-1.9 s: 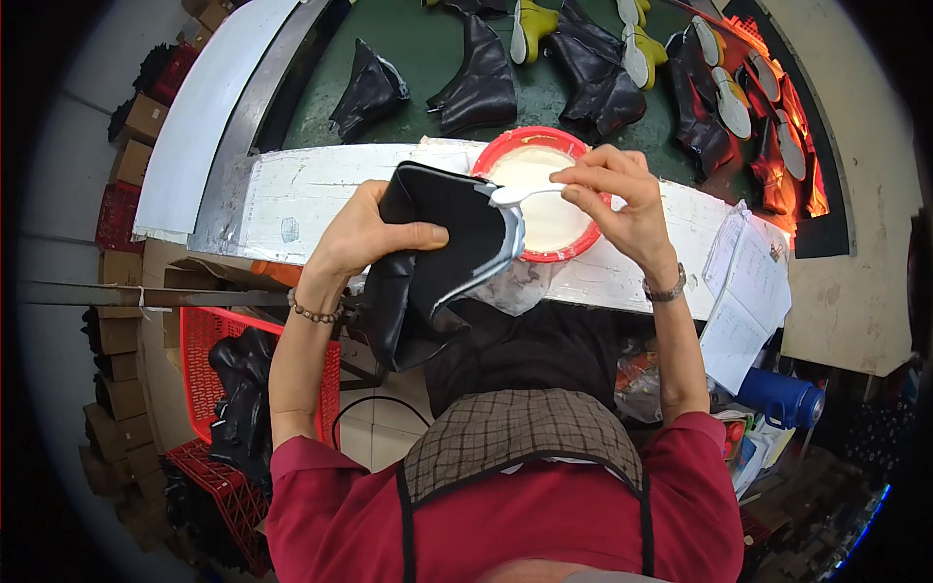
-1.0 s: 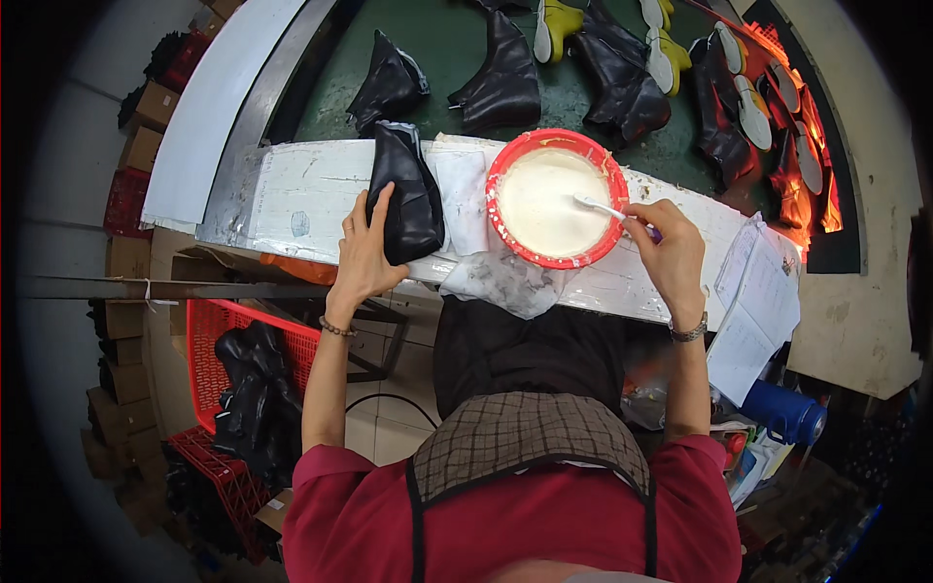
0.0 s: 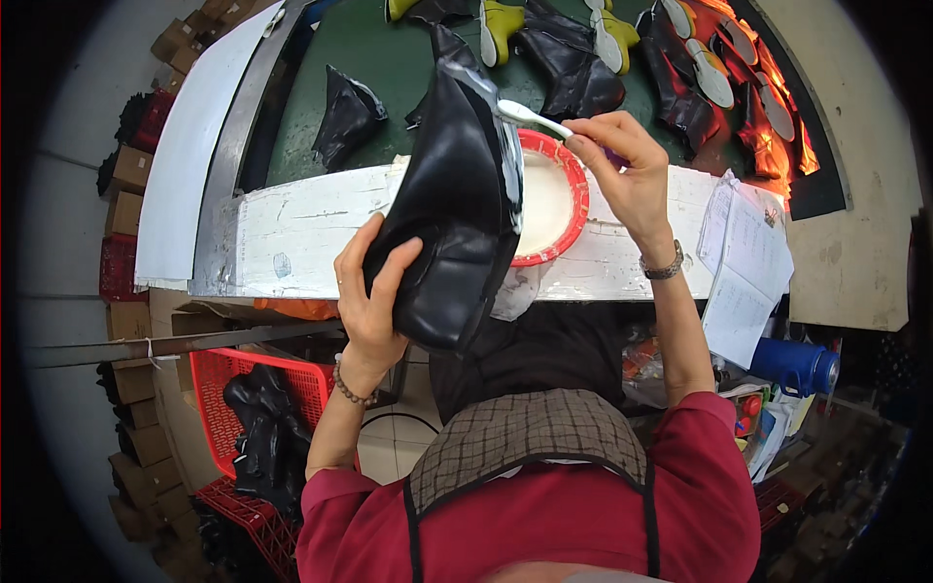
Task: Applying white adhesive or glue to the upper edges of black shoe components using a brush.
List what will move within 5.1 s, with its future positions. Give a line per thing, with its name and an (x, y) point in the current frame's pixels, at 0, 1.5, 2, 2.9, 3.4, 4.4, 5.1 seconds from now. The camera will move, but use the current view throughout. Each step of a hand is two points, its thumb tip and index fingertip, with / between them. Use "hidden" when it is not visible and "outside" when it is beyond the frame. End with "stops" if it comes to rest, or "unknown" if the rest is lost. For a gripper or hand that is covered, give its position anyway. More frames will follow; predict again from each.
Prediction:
white glue toothbrush: (554, 128) (519, 207) (556, 209) (510, 213) (603, 131) (625, 155) (623, 144)
black boot upper: (455, 211) (425, 266) (437, 262) (495, 290) (358, 125) (369, 37) (369, 37)
left hand: (431, 282)/(415, 239) (363, 284)/(375, 263) (374, 281)/(391, 256) (427, 304)/(450, 275) (357, 195)/(376, 179) (400, 129)/(364, 87) (232, 342)/(209, 341)
right hand: (574, 147)/(572, 131) (553, 208)/(546, 189) (581, 214)/(578, 198) (548, 208)/(538, 192) (612, 153)/(605, 151) (627, 177)/(619, 169) (633, 163)/(622, 159)

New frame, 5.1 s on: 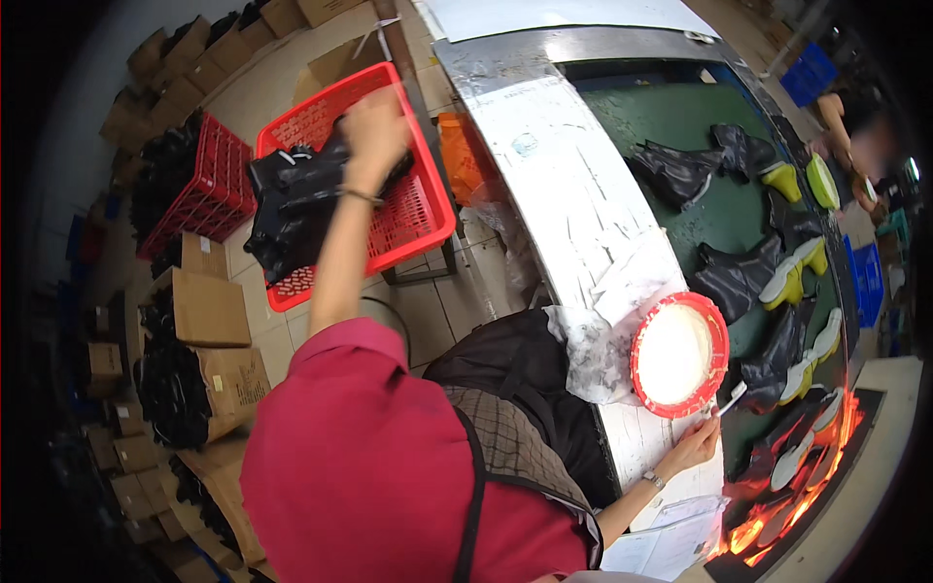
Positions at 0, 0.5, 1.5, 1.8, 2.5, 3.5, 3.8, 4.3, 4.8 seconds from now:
white glue toothbrush: (727, 404) (727, 415) (697, 373) (696, 372) (711, 365) (685, 389) (685, 375) (707, 353) (744, 354)
black boot upper: hidden (312, 145) (607, 339) (625, 310) (617, 263) (583, 229) (624, 237) (668, 277) (661, 290)
left hand: (411, 115)/(399, 89) (310, 143)/(289, 118) (619, 329)/(630, 318) (639, 302)/(648, 288) (629, 272)/(642, 246) (514, 247)/(576, 210) (546, 248)/(609, 215) (581, 289)/(648, 267) (574, 295)/(643, 271)
right hand: (717, 419)/(715, 408) (727, 428)/(706, 426) (708, 393)/(719, 383) (697, 390)/(711, 380) (712, 382)/(717, 375) (681, 406)/(684, 407) (685, 392)/(690, 391) (705, 374)/(712, 368) (742, 378)/(749, 374)

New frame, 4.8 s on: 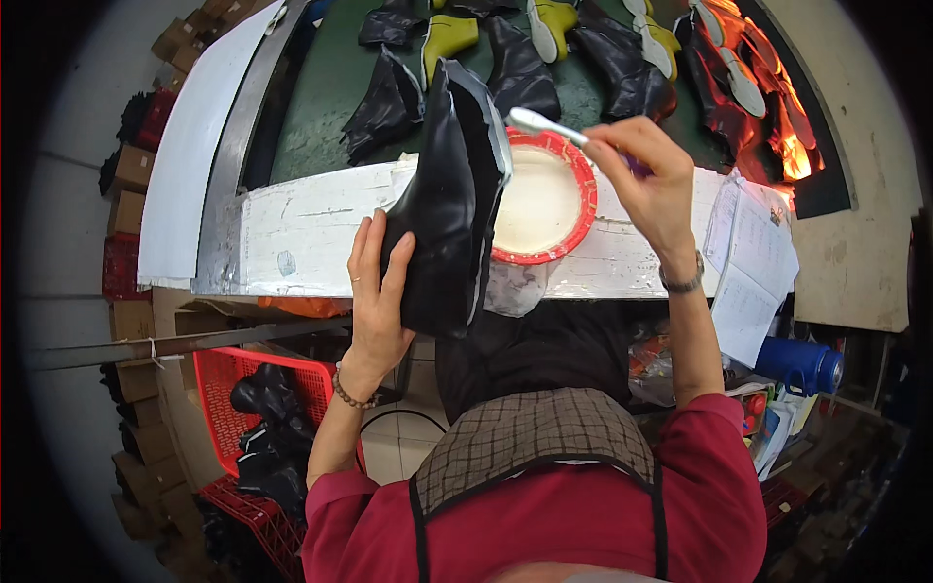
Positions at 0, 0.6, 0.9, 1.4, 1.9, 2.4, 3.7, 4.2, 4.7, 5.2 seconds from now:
white glue toothbrush: (566, 133) (552, 174) (534, 228) (533, 234) (572, 198) (517, 183) (512, 191) (626, 165) (634, 162) (613, 159)
black boot upper: (452, 204) (457, 187) (449, 172) (435, 162) (387, 178) (420, 248) (480, 274) (306, 144) (323, 116) (319, 125)
left hand: (425, 292)/(410, 232) (440, 271)/(405, 206) (433, 253)/(398, 183) (429, 226)/(375, 162) (354, 261)/(354, 215) (363, 291)/(366, 273) (417, 329)/(435, 310) (306, 171)/(302, 157) (331, 152)/(316, 132) (276, 400)/(260, 411)
right hand: (593, 147)/(594, 135) (575, 185)/(576, 170) (563, 223)/(562, 207) (558, 236)/(557, 221) (585, 196)/(588, 192) (553, 186)/(552, 171) (540, 187)/(533, 177) (632, 184)/(622, 188) (630, 179)/(624, 176) (626, 166)/(624, 188)

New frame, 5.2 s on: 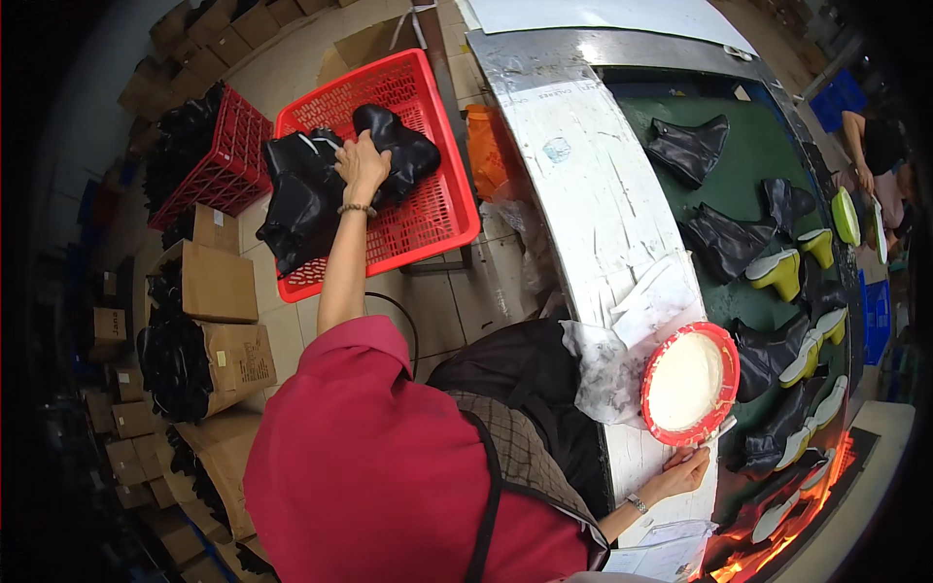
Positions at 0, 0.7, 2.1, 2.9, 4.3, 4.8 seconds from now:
white glue toothbrush: (714, 436) (719, 418) (731, 387) (693, 423) (702, 420) (695, 414)
black boot upper: (332, 175) (361, 106) (642, 371) (651, 246) (757, 348) (775, 347)
left hand: (382, 158)/(362, 142) (348, 110)/(334, 79) (612, 350)/(645, 337) (566, 226)/(632, 207) (656, 318)/(721, 277) (681, 311)/(742, 265)
right hand: (711, 448)/(692, 452) (706, 439)/(714, 430) (730, 412)/(739, 402) (695, 440)/(698, 438) (697, 437)/(713, 434) (691, 434)/(710, 433)

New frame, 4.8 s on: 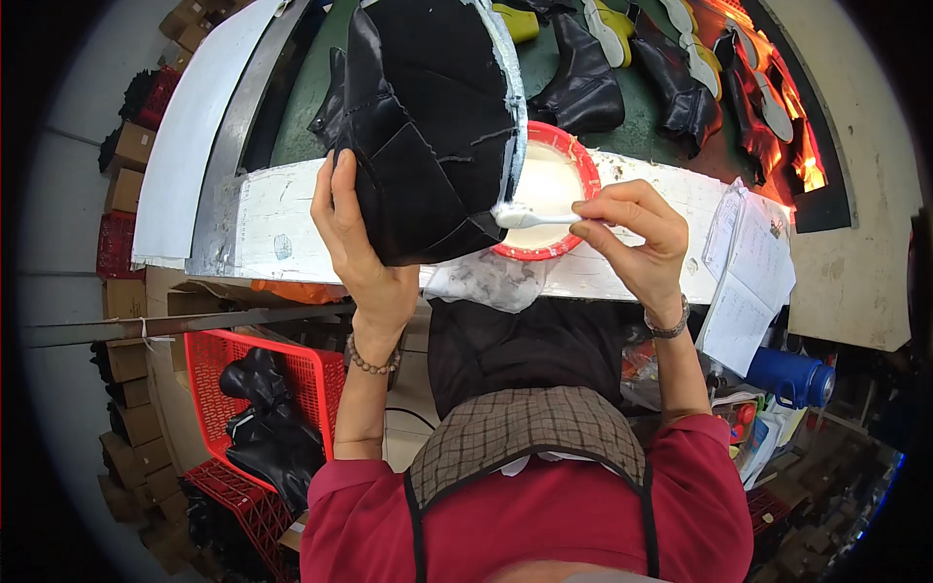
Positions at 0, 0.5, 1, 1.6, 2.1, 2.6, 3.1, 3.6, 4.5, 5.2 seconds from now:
white glue toothbrush: (551, 219) (577, 195) (558, 187) (516, 191) (464, 205) (589, 185) (625, 168) (629, 184) (634, 157) (613, 171)
black boot upper: (433, 134) (418, 189) (404, 221) (459, 273) (511, 306) (413, 187) (315, 39) outside (358, 25) (358, 25)
black boot upper: (255, 379) (255, 379) (255, 379) (255, 379) (255, 379) (255, 379) (255, 379) (255, 379) (255, 379) (198, 372)
left hand: (416, 211)/(350, 151) (379, 232)/(348, 172) (341, 253)/(354, 247) (395, 275)/(408, 246) (445, 292)/(445, 292) (374, 242)/(388, 227) (314, 90)/(317, 84) (325, 23)/(317, 26) (324, 154)/(332, 116) (193, 378)/(168, 381)
right hand: (577, 228)/(584, 206) (593, 192)/(595, 183) (589, 194)/(589, 180) (555, 186)/(547, 170) (502, 197)/(493, 180) (597, 192)/(593, 181) (626, 191)/(625, 184) (626, 204)/(626, 196) (630, 178)/(631, 173) (621, 182)/(617, 169)

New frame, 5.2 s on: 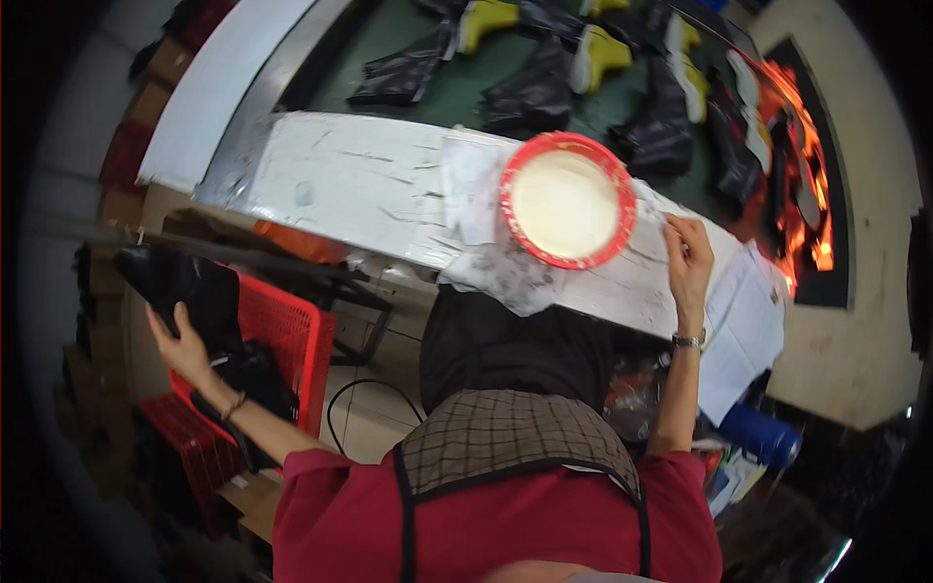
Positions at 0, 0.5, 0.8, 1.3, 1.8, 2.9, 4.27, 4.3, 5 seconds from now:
white glue toothbrush: (663, 216) (606, 244) (622, 229) (585, 219) (568, 230) (620, 219) (575, 246) (574, 242) (592, 184)
black boot upper: (187, 294) (412, 201) (406, 197) (464, 287) (481, 220) (450, 154) (537, 124) (534, 122) (482, 214)
left hand: (179, 300)/(151, 295) (448, 207)/(399, 134) (412, 171)/(402, 127) (501, 254)/(494, 240) (482, 160)/(479, 160) (408, 223)/(410, 159) (491, 167)/(483, 117) (488, 167)/(481, 118) (374, 247)/(400, 195)
right hand: (667, 228)/(667, 214) (622, 250)/(626, 245) (638, 244)/(642, 238) (606, 234)/(607, 213) (585, 244)/(590, 227) (634, 237)/(637, 229) (598, 265)/(600, 248) (597, 265)/(598, 248) (620, 200)/(621, 185)

